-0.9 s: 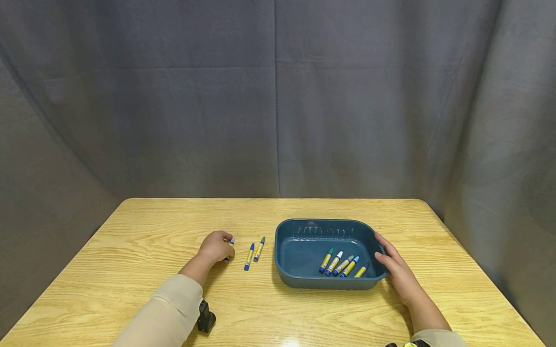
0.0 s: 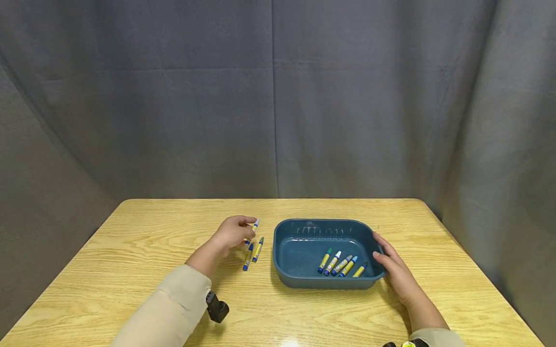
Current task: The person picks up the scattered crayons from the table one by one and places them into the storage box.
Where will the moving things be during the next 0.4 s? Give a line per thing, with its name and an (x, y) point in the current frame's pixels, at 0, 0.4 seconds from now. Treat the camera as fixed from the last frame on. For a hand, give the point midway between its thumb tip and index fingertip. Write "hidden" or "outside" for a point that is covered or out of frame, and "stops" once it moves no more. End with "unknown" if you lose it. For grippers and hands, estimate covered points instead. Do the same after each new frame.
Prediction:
light blue crayon with yellow wrapper: (252, 231) (273, 228)
left hand: (258, 223) (277, 218)

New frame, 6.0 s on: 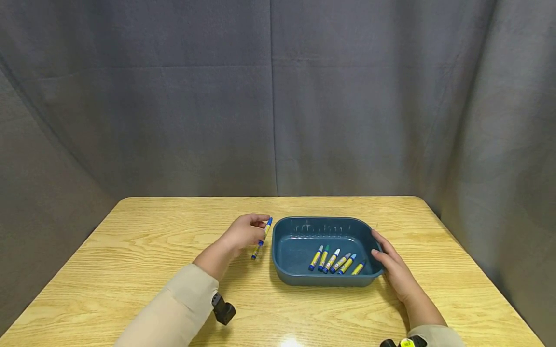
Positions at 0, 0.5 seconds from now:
dark blue crayon with yellow wrapper: (266, 230) (296, 232)
left hand: (269, 224) (296, 225)

